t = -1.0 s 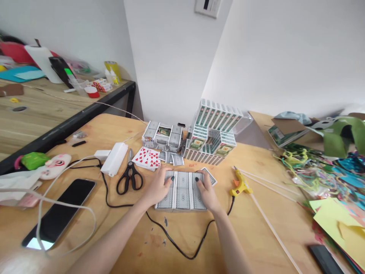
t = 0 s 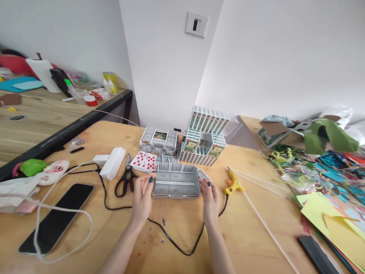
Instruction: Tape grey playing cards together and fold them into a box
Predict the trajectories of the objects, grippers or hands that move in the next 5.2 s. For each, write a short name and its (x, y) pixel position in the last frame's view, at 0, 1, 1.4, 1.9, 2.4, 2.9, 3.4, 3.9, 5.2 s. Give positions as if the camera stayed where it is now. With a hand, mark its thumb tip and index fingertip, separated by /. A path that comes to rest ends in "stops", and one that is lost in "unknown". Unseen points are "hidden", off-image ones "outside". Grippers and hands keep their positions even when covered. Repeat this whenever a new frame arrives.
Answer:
grey playing-card box: (176, 183) (177, 181) (180, 181) (183, 184) (182, 187) (178, 180) (176, 177) (177, 180) (178, 182)
single grey playing card: (204, 177) (209, 176) (212, 177) (215, 177) (215, 177) (219, 177) (209, 180) (207, 180) (205, 184)
left hand: (152, 179)/(151, 177) (158, 175)/(160, 161) (165, 178)/(161, 163) (165, 180)/(156, 163) (162, 174)/(176, 178) (153, 170)/(169, 172) (150, 171)/(163, 170) (168, 185)/(163, 165) (172, 192)/(162, 166)
right hand: (209, 183)/(206, 180) (211, 175)/(206, 176) (209, 177)/(199, 177) (212, 177)/(204, 177) (211, 177)/(204, 177) (211, 177)/(206, 181) (202, 181)/(199, 175) (199, 182)/(196, 179) (197, 184)/(196, 183)

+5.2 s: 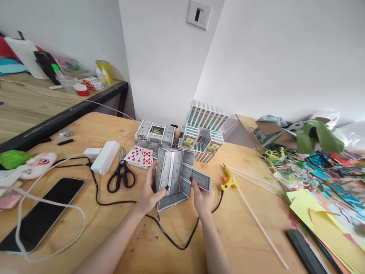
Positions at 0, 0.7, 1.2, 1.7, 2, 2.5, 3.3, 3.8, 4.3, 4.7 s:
grey playing-card box: (174, 178) (173, 178) (171, 178) (171, 179) (173, 177) (161, 176) (175, 159) stops
single grey playing card: (201, 180) (201, 179) (200, 177) (195, 179) (197, 179) (185, 184) (183, 157) (179, 157) stops
left hand: (167, 188)/(157, 162) (165, 188)/(157, 162) (161, 185)/(157, 161) (159, 182)/(160, 163) (160, 175)/(157, 162) (175, 185)/(175, 174) (180, 154)/(183, 152) (176, 152)/(177, 152) (175, 153)/(178, 154) (172, 155)/(173, 162)
right hand: (193, 180)/(192, 180) (196, 180)/(193, 176) (200, 177)/(196, 175) (196, 179)/(193, 178) (197, 180)/(195, 176) (185, 185)/(184, 182) (191, 156)/(190, 156) (189, 158)/(189, 161) (186, 159)/(186, 149) (185, 159)/(185, 150)

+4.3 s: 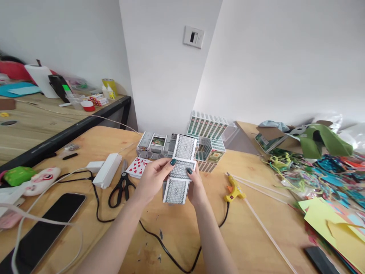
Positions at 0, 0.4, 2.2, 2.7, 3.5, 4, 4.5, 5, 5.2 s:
single grey playing card: (182, 169) (180, 169) (187, 163) (187, 164) (187, 168) (183, 171) (187, 167) (176, 168) (172, 172)
left hand: (176, 164)/(179, 164) (173, 167)/(174, 173) unknown
right hand: (188, 170)/(187, 159) (187, 169)/(187, 160) (195, 164)/(190, 164) (196, 164)/(189, 163) (195, 168)/(188, 163) (189, 174)/(192, 158) (194, 167)/(186, 158) (183, 171)/(188, 157) (185, 178)/(188, 156)

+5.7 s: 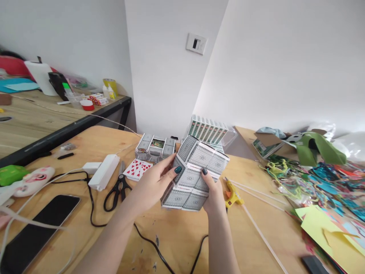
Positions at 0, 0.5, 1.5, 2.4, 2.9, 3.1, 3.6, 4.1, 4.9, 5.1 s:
grey playing-card box: (194, 174) (198, 175) (206, 176) (207, 179) (206, 179) (207, 180) (206, 180) (209, 180) (213, 179) (213, 179)
single grey playing card: (179, 167) (179, 168) (182, 165) (188, 170) (183, 170) (181, 169) (181, 172) (182, 170) (191, 165) (191, 165)
left hand: (178, 169)/(180, 154) (181, 174)/(182, 155) (183, 172)/(187, 154) (185, 177)/(188, 161) (184, 178)/(188, 161) (182, 178)/(190, 162) (183, 181)/(191, 164) (184, 178)/(190, 158) (190, 173)/(193, 161) (189, 172)/(190, 160)
right hand: (204, 170)/(202, 159) (204, 172)/(209, 159) (210, 171)/(214, 163) (212, 172)/(213, 164) (211, 172)/(213, 164) (212, 173)/(213, 164) (210, 172)/(212, 165) (210, 172)/(214, 167) (214, 173)/(219, 165) (215, 172)/(219, 165)

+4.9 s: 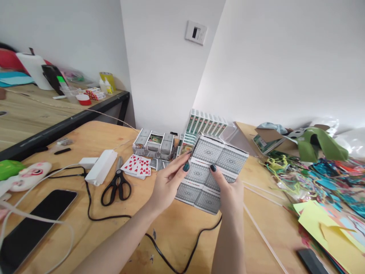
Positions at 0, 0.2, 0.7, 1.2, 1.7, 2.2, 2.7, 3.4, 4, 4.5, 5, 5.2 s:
single grey playing card: (188, 160) (188, 160) (185, 163) (185, 164) (183, 164) (183, 165) (182, 165) (183, 163) (189, 166) (185, 162) (191, 166) (192, 168)
left hand: (187, 168)/(190, 156) (186, 168)/(187, 155) (186, 167)/(186, 156) (184, 169)/(185, 158) (183, 169)/(182, 158) (183, 170)/(183, 159) (181, 170)/(181, 160) (183, 168)/(183, 157) (187, 175)/(190, 157) (187, 172)/(187, 156) (189, 170)/(190, 157) (189, 173)/(190, 159)

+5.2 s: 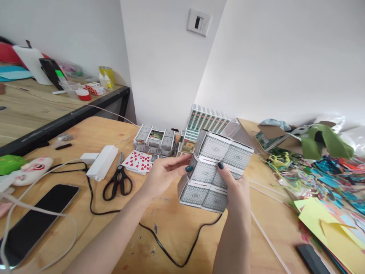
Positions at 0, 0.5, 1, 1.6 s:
single grey playing card: (193, 164) (187, 166) (185, 167) (183, 165)
left hand: (190, 169)/(192, 156) (188, 177)/(190, 156) (188, 175)/(191, 157) (185, 175)/(194, 162)
right hand: (219, 166)/(223, 158) (213, 166)/(217, 158) stops

